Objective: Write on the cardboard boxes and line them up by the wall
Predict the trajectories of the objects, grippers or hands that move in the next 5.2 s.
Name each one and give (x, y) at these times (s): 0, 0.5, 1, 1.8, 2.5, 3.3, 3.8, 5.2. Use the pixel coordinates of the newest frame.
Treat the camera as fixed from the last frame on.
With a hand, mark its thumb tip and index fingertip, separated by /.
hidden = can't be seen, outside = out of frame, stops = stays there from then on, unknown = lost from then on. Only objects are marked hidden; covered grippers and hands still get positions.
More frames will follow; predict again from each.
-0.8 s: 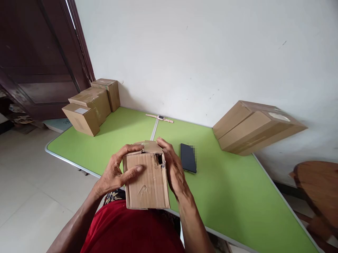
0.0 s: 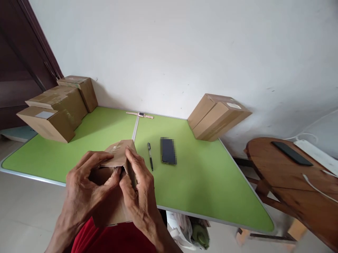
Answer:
taped cardboard box with torn corner: (114, 184) (115, 180) (118, 177) (116, 175) (125, 174) (128, 175) (123, 176) (126, 179)
pen with black grip: (150, 156) (150, 156) (150, 156) (162, 143) (177, 168) (193, 158) (148, 153) (150, 154)
smartphone in clear case: (168, 151) (168, 151) (168, 151) (168, 151) (168, 151) (168, 151) (168, 151) (187, 165)
left hand: (117, 167)/(115, 160) (119, 162)/(117, 154) (118, 156)/(116, 149) (118, 151)/(116, 142) (123, 151)/(126, 146) (125, 151)/(127, 147) (119, 152)/(121, 148) (123, 154)/(126, 150)
right hand: (124, 175)/(125, 147) (124, 171)/(127, 145) (154, 150)/(159, 142) (153, 145)/(154, 151) (150, 156)/(148, 152) (169, 148)/(166, 150) (144, 157)/(148, 157) (194, 168)/(173, 164)

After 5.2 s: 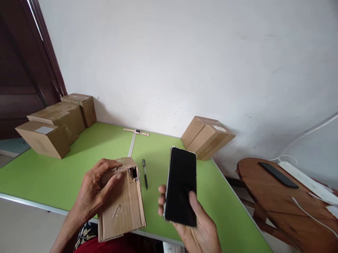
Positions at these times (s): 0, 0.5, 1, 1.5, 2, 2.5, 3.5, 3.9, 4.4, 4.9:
taped cardboard box with torn corner: hidden hidden hidden (116, 207) (113, 216) hidden hidden hidden (261, 165) (240, 153)
smartphone in clear case: (181, 186) (132, 211) (153, 200) (163, 176) (159, 178) (159, 177) (161, 174) stops
left hand: (120, 173)/(124, 168) (119, 177)/(125, 171) (115, 174)/(118, 169) (114, 174)/(117, 169) (113, 173)/(118, 169) (107, 172)/(111, 158) (100, 182)/(119, 169) (184, 192)/(174, 161) (220, 171)/(207, 152) (216, 165)/(205, 149)
right hand: (188, 190)/(168, 185) (163, 190)/(116, 219) (183, 189)/(138, 199) (168, 170)/(163, 179) (162, 175)/(165, 183) (160, 176)/(164, 180) (162, 184)/(144, 169) (225, 212)/(206, 181) (256, 170)/(247, 161) (245, 154)/(230, 154)

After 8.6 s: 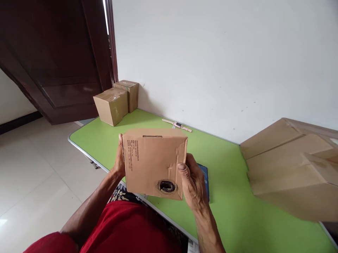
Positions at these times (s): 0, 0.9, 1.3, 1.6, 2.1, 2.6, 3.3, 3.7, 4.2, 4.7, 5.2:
flat printed cardboard box with white label: (155, 164) (154, 161) (159, 209) (155, 213) (152, 210) (153, 210) (156, 217) (156, 217) (156, 215) (154, 212) (153, 212)
pen with black grip: (182, 164) (182, 164) (182, 164) (182, 164) (182, 164) (192, 158) (186, 199) (183, 199) (191, 178) (177, 157) (181, 163)
smartphone in clear case: (203, 181) (203, 181) (203, 181) (203, 181) (203, 181) (203, 181) (203, 181) (203, 181) (203, 181) (203, 181) (199, 176)
left hand: (123, 135)/(140, 136) (116, 153)/(122, 151) (158, 176)/(157, 160) (157, 180)/(154, 163) (151, 183)/(150, 166) (146, 197)/(143, 160) (151, 205)/(148, 163) (151, 204)/(147, 162) (150, 202)/(145, 162) (146, 193)/(142, 163) (146, 192)/(143, 164)
right hand: (178, 161)/(173, 159) (173, 163)/(171, 150) (178, 188)/(172, 173) (165, 184)/(169, 182) (172, 167)/(172, 174) (184, 159)/(186, 165) (171, 195)/(167, 187) (168, 198)/(162, 192) (181, 180)/(177, 181) (170, 163)/(173, 164) (187, 178)/(203, 182)

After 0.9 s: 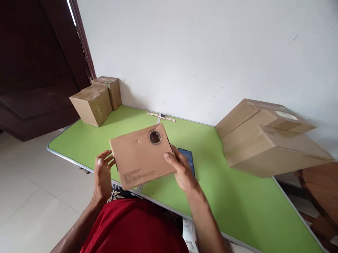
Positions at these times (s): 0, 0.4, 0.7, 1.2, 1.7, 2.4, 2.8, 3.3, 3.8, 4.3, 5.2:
flat printed cardboard box with white label: (143, 156) (154, 200) (151, 205) (148, 202) (148, 202) (152, 208) (152, 209) (152, 206) (149, 204) (149, 204) (154, 204)
pen with black grip: (169, 153) (169, 153) (169, 153) (169, 153) (178, 146) (178, 188) (175, 190) (179, 170) (163, 149) (163, 153) (163, 153)
smartphone in clear case: (187, 162) (187, 162) (187, 162) (187, 162) (187, 162) (187, 162) (187, 162) (187, 162) (187, 162) (185, 161) (201, 178)
left hand: (102, 155)/(109, 152) (148, 169)/(147, 154) (149, 173)/(144, 157) (144, 178)/(141, 161) (140, 192)/(133, 157) (145, 199)/(138, 158) (146, 197)/(137, 158) (145, 195)/(136, 158) (140, 188)/(133, 160) (140, 187)/(133, 160) (147, 185)/(141, 158)
right hand: (161, 154)/(157, 142) (168, 177)/(161, 163) (156, 175)/(160, 173) (161, 158)/(162, 164) (171, 148)/(174, 154) (163, 184)/(158, 178) (160, 188)/(154, 183) (170, 168)/(167, 170) (159, 154)/(162, 155) (176, 165)/(190, 165) (202, 185)/(190, 177)

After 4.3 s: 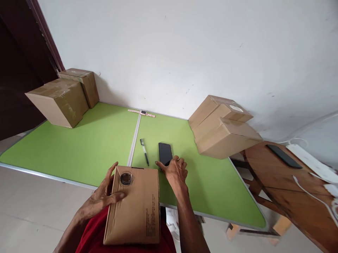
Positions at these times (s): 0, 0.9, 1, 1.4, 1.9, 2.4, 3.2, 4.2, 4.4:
flat printed cardboard box with white label: (133, 205) (141, 204) (138, 211) (141, 211) (144, 210) (136, 201) (140, 205) (254, 190) (274, 187)
smartphone in clear case: (165, 155) (184, 172) (170, 191) (140, 198) (147, 191) (172, 155) (165, 153) stops
left hand: (123, 190)/(115, 162) (130, 187)/(123, 159) (139, 193)/(131, 159) unknown
right hand: (157, 160)/(169, 158) (179, 177)/(169, 171) (176, 186)/(153, 185) (154, 185)/(126, 196) (164, 183)/(136, 188) (181, 150)/(173, 154) (167, 151)/(169, 152) unknown

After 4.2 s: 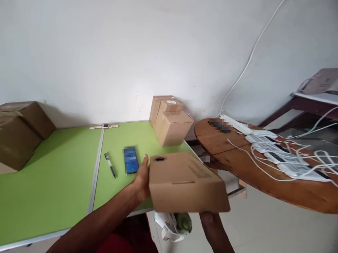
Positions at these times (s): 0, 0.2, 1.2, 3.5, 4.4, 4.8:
flat printed cardboard box with white label: (187, 167) (206, 154) hidden (174, 143) stops
taped cardboard box with small corner hole: (13, 144) (13, 144) (13, 144) (77, 241) (56, 237) (65, 233)

